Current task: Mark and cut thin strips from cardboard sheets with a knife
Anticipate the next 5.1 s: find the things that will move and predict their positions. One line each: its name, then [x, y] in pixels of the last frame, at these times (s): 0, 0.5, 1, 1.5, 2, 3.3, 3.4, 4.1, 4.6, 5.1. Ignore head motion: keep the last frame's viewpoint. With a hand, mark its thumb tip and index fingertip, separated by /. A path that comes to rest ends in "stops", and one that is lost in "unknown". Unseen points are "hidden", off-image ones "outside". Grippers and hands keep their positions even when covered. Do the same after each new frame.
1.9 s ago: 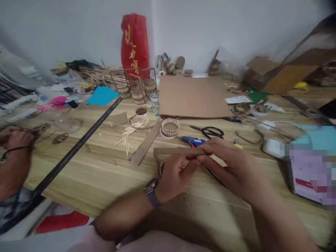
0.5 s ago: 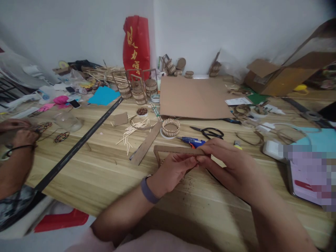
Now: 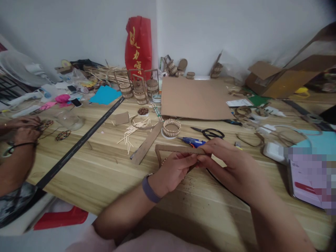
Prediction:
woven basket with cardboard handle: [171, 157] [170, 160] [171, 159] [171, 160] [173, 163] [175, 170] [175, 171] [176, 173] [177, 173] [179, 172]
round woven basket tier without handle: [172, 127] [172, 127] [172, 127] [172, 127] [172, 127] [175, 161] [175, 163] [176, 166] [177, 171] [179, 172]
left hand: [202, 156]/[206, 154] [201, 153]/[204, 160] [189, 147]/[191, 155] [192, 166]/[199, 158] [161, 180]/[172, 177] [160, 149]/[170, 154] [161, 151]/[169, 157] [165, 161]/[169, 170] [158, 166]/[176, 165] [165, 177]/[169, 160]
right hand: [200, 155]/[200, 163] [200, 154]/[201, 161] [200, 152]/[198, 158] [201, 151]/[197, 152] [199, 151]/[199, 155] [195, 157]/[201, 161] [194, 158]/[202, 161] [194, 154]/[199, 159] [194, 155]/[197, 161] [193, 169]/[185, 163]

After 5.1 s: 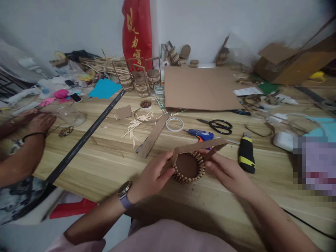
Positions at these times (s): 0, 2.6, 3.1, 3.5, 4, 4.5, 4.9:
woven basket with cardboard handle: [188, 165] [175, 123] [157, 106] [147, 108] [156, 115] stops
round woven basket tier without handle: [188, 165] [174, 119] [157, 103] [146, 104] [155, 112] [156, 113] [156, 115]
long cardboard strip: [153, 135] [153, 135] [149, 141] [134, 128] stops
thin white tape ring: [175, 125] [175, 125] [175, 125] [175, 125] [175, 123] [186, 116] [187, 116]
left hand: [174, 170]/[177, 153] [185, 89]/[186, 91] [161, 69]/[162, 72] [146, 64]/[148, 68] [156, 84]/[158, 86] [159, 90]/[162, 91] [160, 92]/[160, 86]
right hand: [203, 161]/[193, 155] [217, 184]/[200, 185] [162, 143]/[159, 138] [141, 129]/[141, 123] [171, 134]/[172, 127] [182, 123]/[184, 117] [200, 113]/[203, 106]

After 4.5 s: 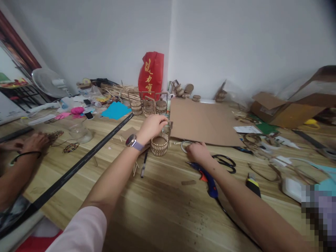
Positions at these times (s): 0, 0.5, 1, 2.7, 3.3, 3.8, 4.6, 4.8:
large plain cardboard sheet: [203, 122] [203, 120] [213, 113] [298, 89] [244, 79] [221, 88] [208, 108] [208, 114]
cardboard piece with white shipping label: hidden hidden hidden [231, 123] [218, 150] [215, 162] [208, 183] [205, 176]
left hand: [165, 122]/[168, 123] [166, 125]/[167, 119] [196, 152]/[198, 155] [223, 117]/[220, 118] [190, 153]/[179, 156] unknown
right hand: [184, 153]/[186, 147] [202, 145]/[204, 138] [227, 126]/[230, 120] [296, 128]/[295, 136] [263, 107]/[267, 107] [238, 113]/[243, 107] [223, 127]/[223, 122] [220, 134]/[219, 129]

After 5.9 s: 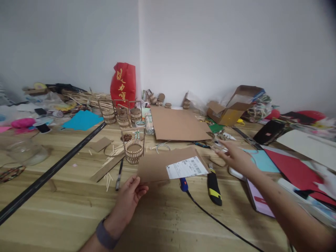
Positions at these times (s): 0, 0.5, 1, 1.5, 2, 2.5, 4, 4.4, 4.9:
cardboard piece with white shipping label: [172, 165] [140, 157] [155, 209] [171, 249] [176, 213] stops
blue hot glue gun: [184, 184] [184, 184] [184, 184] [184, 184] [182, 169] [208, 154] stops
black and yellow utility knife: [214, 186] [214, 186] [214, 186] [214, 186] [214, 186] [214, 186] [212, 185] [203, 176] [199, 174]
left hand: [142, 176]/[138, 179] [165, 208]/[162, 206] outside outside/[167, 229] outside/[170, 220] outside/[171, 219] [165, 248]/[172, 200] outside/[173, 202] outside/[175, 204]
right hand: [210, 149]/[207, 145] [166, 190]/[168, 172] [182, 202]/[182, 203] [188, 191]/[192, 189] [187, 178]/[191, 179] [207, 163]/[213, 160] [206, 175]/[210, 176] [202, 178]/[198, 172] [197, 177]/[196, 170]

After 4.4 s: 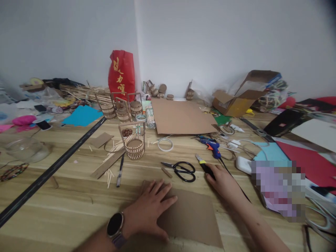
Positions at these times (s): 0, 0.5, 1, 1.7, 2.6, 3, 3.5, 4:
left hand: [169, 248]/[177, 198] outside/[179, 200] [174, 249]/[179, 198] [130, 127]/[131, 118] [126, 128]/[138, 131] [131, 130]/[137, 121] [127, 128]/[133, 121] [131, 141]/[126, 132]

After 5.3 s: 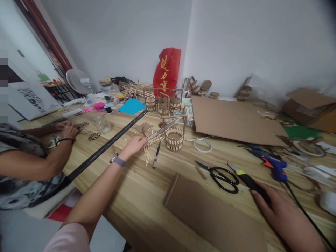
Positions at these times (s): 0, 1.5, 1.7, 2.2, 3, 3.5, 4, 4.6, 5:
long cardboard strip: [159, 133] [205, 203] [204, 202] [206, 203] [213, 202] [213, 199] [213, 202] [213, 203] [216, 204]
black and clear pen: [156, 155] [156, 155] [158, 154] [158, 156] [264, 241] [269, 239] [275, 238] [281, 241] [288, 246]
left hand: [148, 138]/[147, 145] [179, 210]/[181, 181] [156, 166]/[155, 161] [151, 164]/[147, 171] [194, 223]/[194, 183] [188, 215]/[190, 185] [185, 199]/[189, 186] [185, 200]/[190, 187] [180, 197]/[187, 194]
right hand: [252, 190]/[252, 184] [241, 233]/[232, 208] [241, 215]/[234, 208] [258, 217]/[249, 205] [243, 238]/[248, 224] [247, 233]/[242, 212] [256, 230]/[248, 213] [264, 231]/[252, 210] [270, 234]/[256, 216]

